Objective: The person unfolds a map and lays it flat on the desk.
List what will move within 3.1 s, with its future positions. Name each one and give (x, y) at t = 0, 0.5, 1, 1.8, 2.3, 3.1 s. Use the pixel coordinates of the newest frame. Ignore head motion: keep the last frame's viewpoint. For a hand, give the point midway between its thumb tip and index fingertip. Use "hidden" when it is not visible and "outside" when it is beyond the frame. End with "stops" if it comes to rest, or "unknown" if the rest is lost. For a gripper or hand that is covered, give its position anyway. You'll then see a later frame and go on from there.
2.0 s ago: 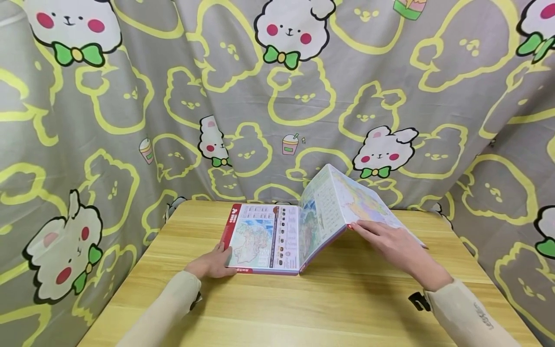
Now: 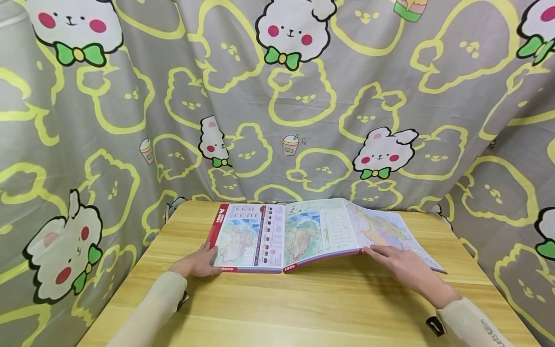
right hand: (376, 257) (375, 263) (372, 267) (368, 271) stops

